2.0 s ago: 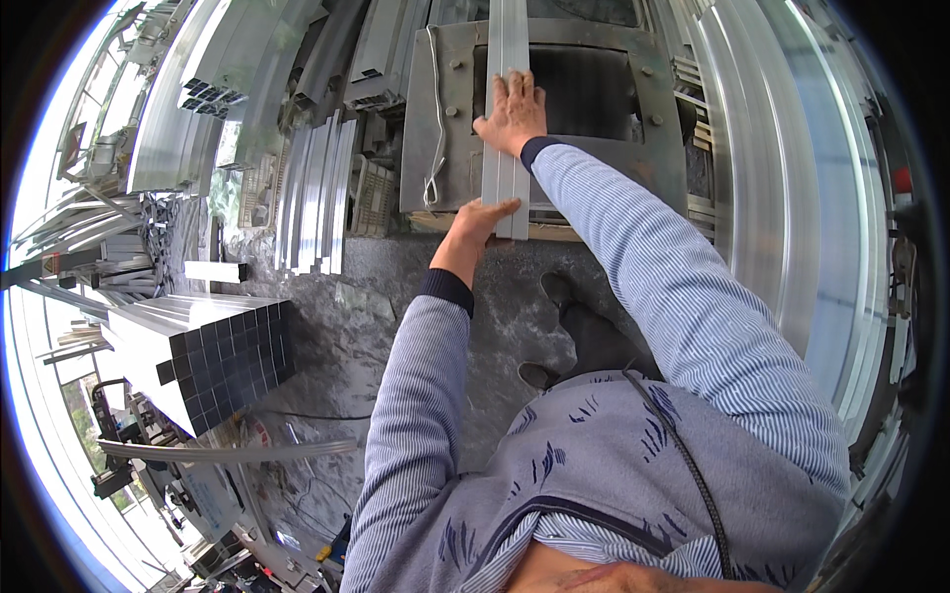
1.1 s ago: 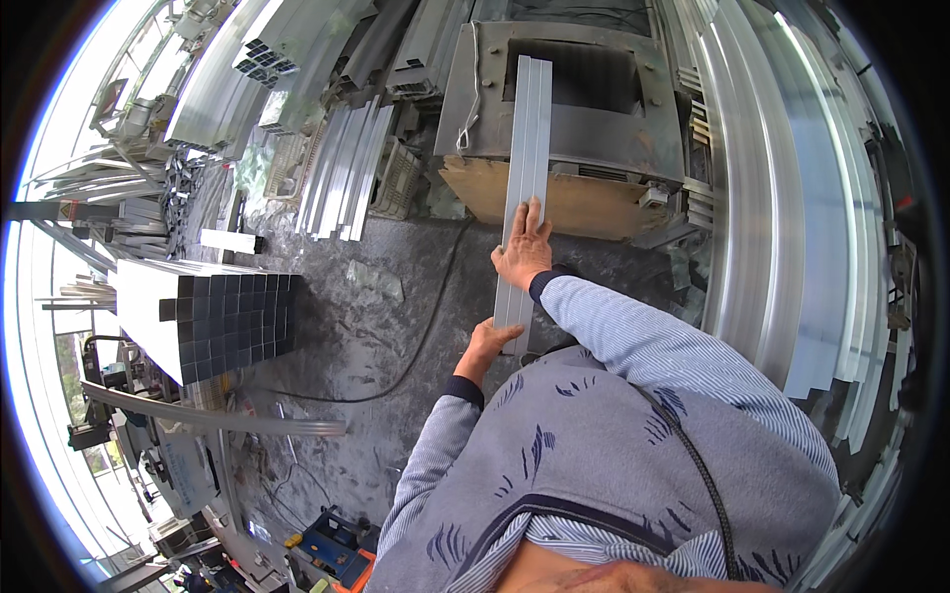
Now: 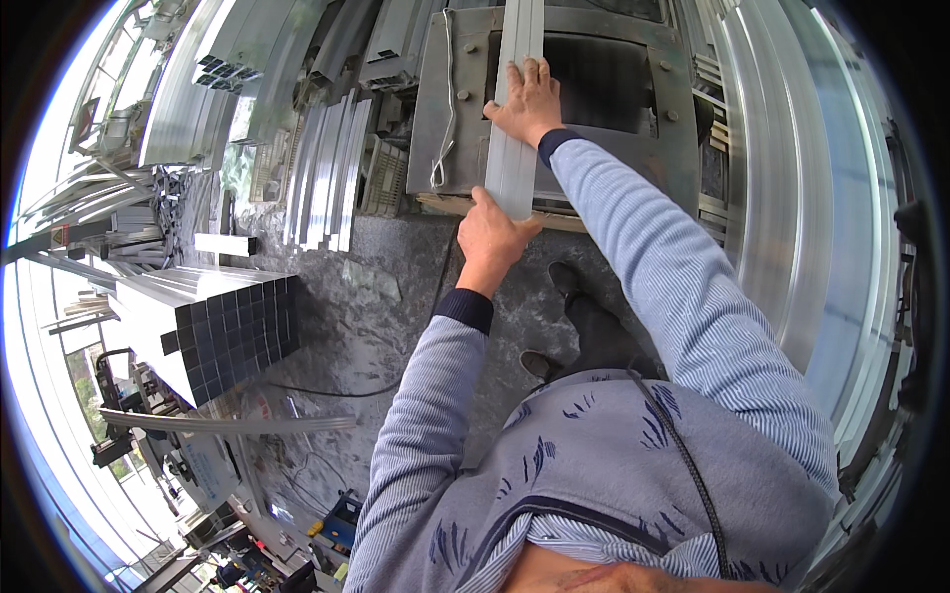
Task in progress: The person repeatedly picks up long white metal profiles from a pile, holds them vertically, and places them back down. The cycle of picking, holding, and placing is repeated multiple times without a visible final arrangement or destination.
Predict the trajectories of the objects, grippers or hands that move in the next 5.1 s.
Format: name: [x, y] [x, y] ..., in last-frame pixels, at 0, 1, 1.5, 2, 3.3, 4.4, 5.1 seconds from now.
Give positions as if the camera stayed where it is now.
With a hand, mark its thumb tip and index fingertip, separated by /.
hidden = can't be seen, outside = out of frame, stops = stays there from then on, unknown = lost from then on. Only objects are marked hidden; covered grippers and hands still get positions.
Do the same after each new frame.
long grooved aluminium profile: [518, 92] [504, 249] [516, 103] [528, 139] [512, 214] [513, 142] [506, 246]
left hand: [531, 224]/[485, 205] [508, 391]/[478, 380] [526, 232]/[485, 212] [534, 282]/[496, 264] [517, 365]/[484, 350] [523, 299]/[485, 281] [510, 382]/[475, 364]
right hand: [490, 105]/[512, 60] [479, 306]/[494, 260] [492, 117]/[512, 74] [502, 169]/[519, 122] [484, 278]/[495, 231] [487, 191]/[500, 141] [477, 291]/[489, 240]

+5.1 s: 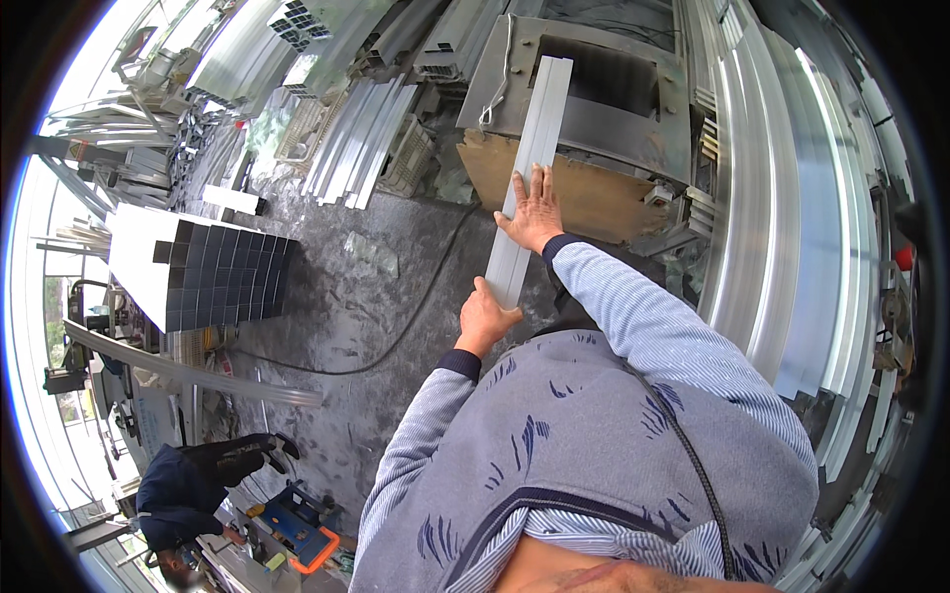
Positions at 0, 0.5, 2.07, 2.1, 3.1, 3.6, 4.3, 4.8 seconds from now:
long grooved aluminium profile: [533, 178] [511, 222] [416, 403] [421, 409] [488, 538] [486, 572] outside outside
left hand: [517, 311]/[484, 290] [482, 354]/[455, 334] [465, 459]/[475, 453] [471, 460]/[480, 456] [536, 526]/[545, 512] [504, 551]/[520, 544] [470, 581]/[490, 583] [465, 584]/[480, 586]
right hand: [500, 217]/[519, 174] [511, 231]/[535, 206] [423, 338]/[433, 339] [429, 339]/[439, 339] [478, 336]/[476, 331] [454, 393]/[453, 393] [420, 446]/[420, 441] [439, 494]/[442, 488]

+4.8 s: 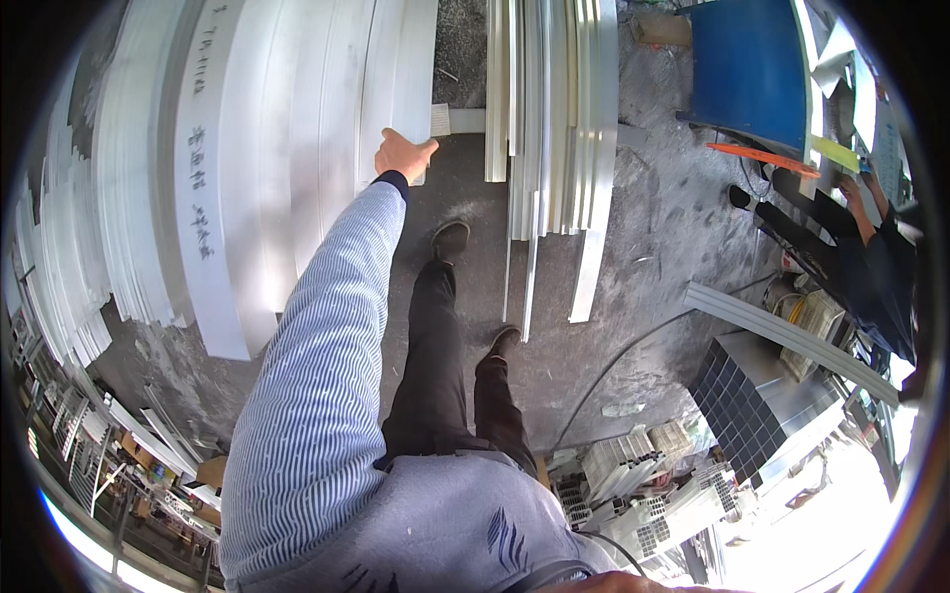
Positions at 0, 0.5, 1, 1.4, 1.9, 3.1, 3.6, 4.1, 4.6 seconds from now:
long grooved aluminium profile: [414, 71] [408, 89] [417, 94] [429, 93] [429, 93] hidden hidden hidden hidden
left hand: [431, 143]/[393, 142] [415, 160]/[375, 158] [418, 165]/[379, 161] [418, 210]/[400, 215] [467, 304]/[448, 302] [594, 466]/[596, 456] [602, 484]/[612, 471] [621, 475]/[622, 463] [625, 449]/[630, 439]
right hand: [551, 468]/[549, 468] [535, 490]/[530, 494] [514, 503]/[508, 509] [453, 504]/[446, 510] [424, 467]/[422, 464] [503, 528]/[502, 524] [554, 548]/[557, 551] [546, 547]/[550, 548] [542, 551]/[544, 550]

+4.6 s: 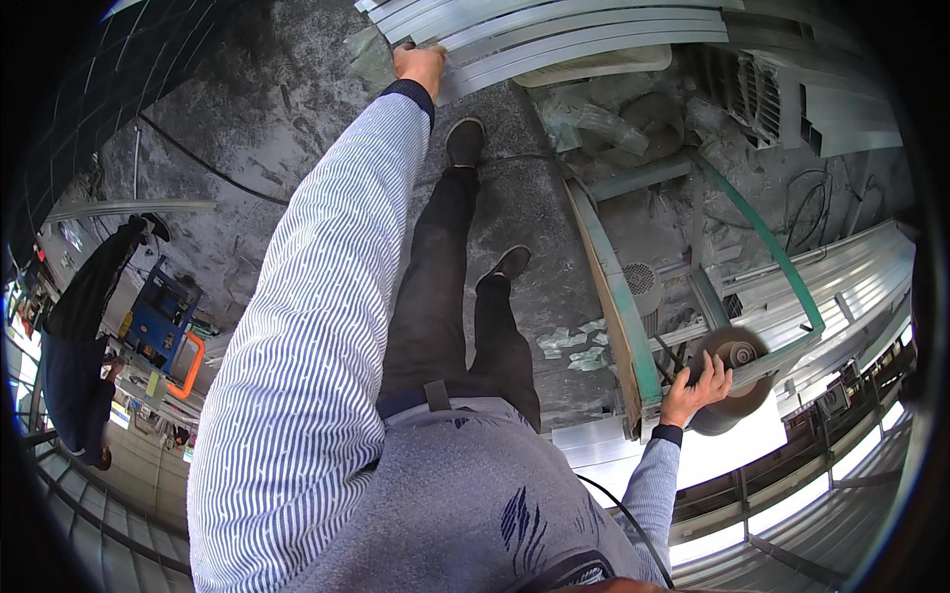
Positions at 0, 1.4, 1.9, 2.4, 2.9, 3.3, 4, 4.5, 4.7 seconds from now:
long grooved aluminium profile: [572, 27] [555, 12] [549, 9] [570, 15] [590, 35] [668, 256] [707, 378] [695, 376] [670, 386]
left hand: [436, 46]/[411, 45] [408, 44]/[402, 47] [432, 56]/[391, 29] [462, 59]/[453, 16] [507, 123]/[477, 76] [553, 364]/[542, 315] [602, 456]/[604, 434] [604, 463]/[610, 439] [574, 469]/[583, 444]
right hand: [688, 371]/[707, 353] [690, 372]/[707, 356] [691, 374]/[707, 357] [691, 374]/[707, 357] [689, 365]/[705, 350] [689, 345]/[725, 341] [696, 422]/[710, 416] [687, 413]/[715, 415] [658, 419]/[690, 426]

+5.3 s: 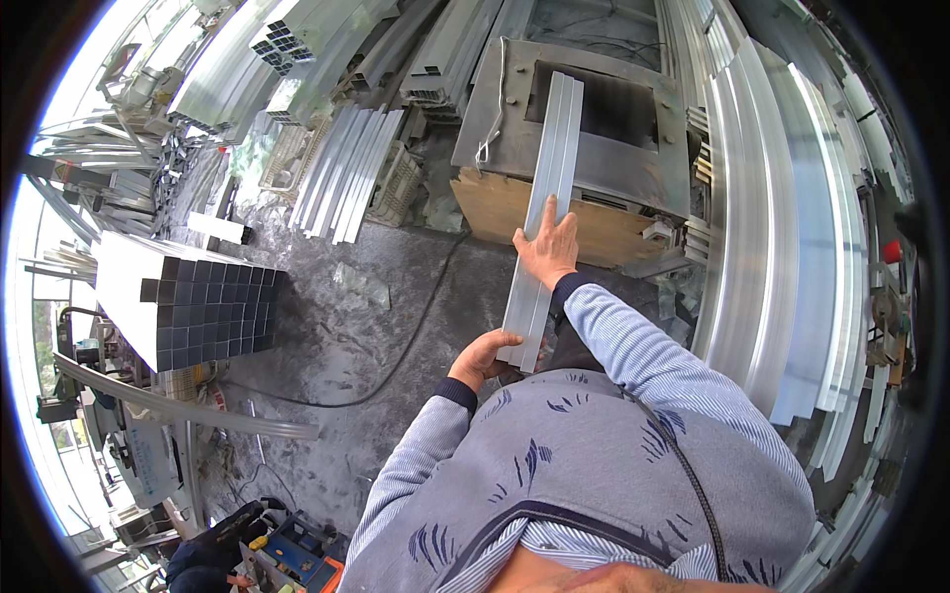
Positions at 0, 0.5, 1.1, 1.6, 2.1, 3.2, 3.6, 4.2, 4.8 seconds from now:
long grooved aluminium profile: [546, 219] [565, 105] [561, 122] [549, 197] [532, 215] [561, 99] [549, 149] [537, 220] [561, 88]
left hand: [520, 337]/[535, 329] [553, 176]/[566, 186] [545, 209]/[558, 215] [524, 309]/[538, 305] [493, 340]/[511, 346] [568, 178]/[534, 160] [546, 275]/[515, 252] [522, 359]/[496, 342] [555, 176]/[524, 157]
right hand: [520, 235]/[554, 200] [543, 104]/[558, 84] [537, 128]/[550, 103] [523, 207]/[541, 173] [501, 244]/[526, 202] [546, 105]/[553, 77] [528, 185]/[538, 148] [504, 284]/[515, 241] [537, 102]/[548, 75]

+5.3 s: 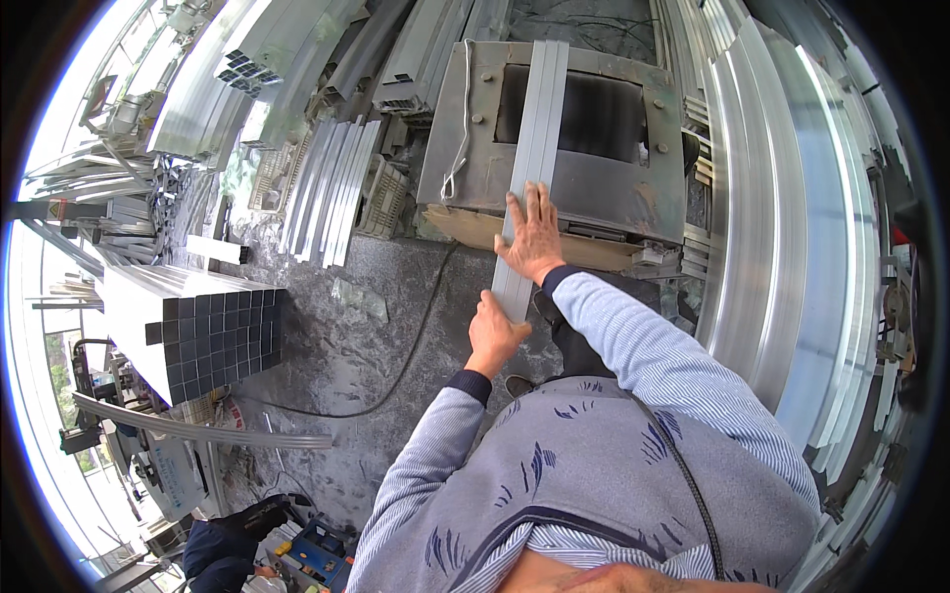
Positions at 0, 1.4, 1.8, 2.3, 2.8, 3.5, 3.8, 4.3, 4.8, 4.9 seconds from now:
long grooved aluminium profile: [531, 178] [497, 300] [496, 304] [496, 299] [507, 281] [537, 114] [527, 139] [516, 238] [518, 218] [522, 182]
left hand: [524, 325]/[493, 303] [462, 404]/[463, 391] [471, 408]/[480, 399] [479, 408]/[485, 397] [503, 411]/[500, 397] [541, 201]/[533, 203] [531, 246]/[526, 245] [515, 367]/[511, 356] [513, 349]/[509, 340] [519, 311]/[515, 303]
right hand: [501, 238]/[512, 195] [488, 342]/[487, 339] [488, 345]/[496, 337] [499, 351]/[505, 323] [478, 341]/[494, 292] [516, 124]/[529, 90] [505, 162]/[515, 124] [490, 288]/[503, 246] [491, 270]/[504, 228] [496, 227]/[511, 185]

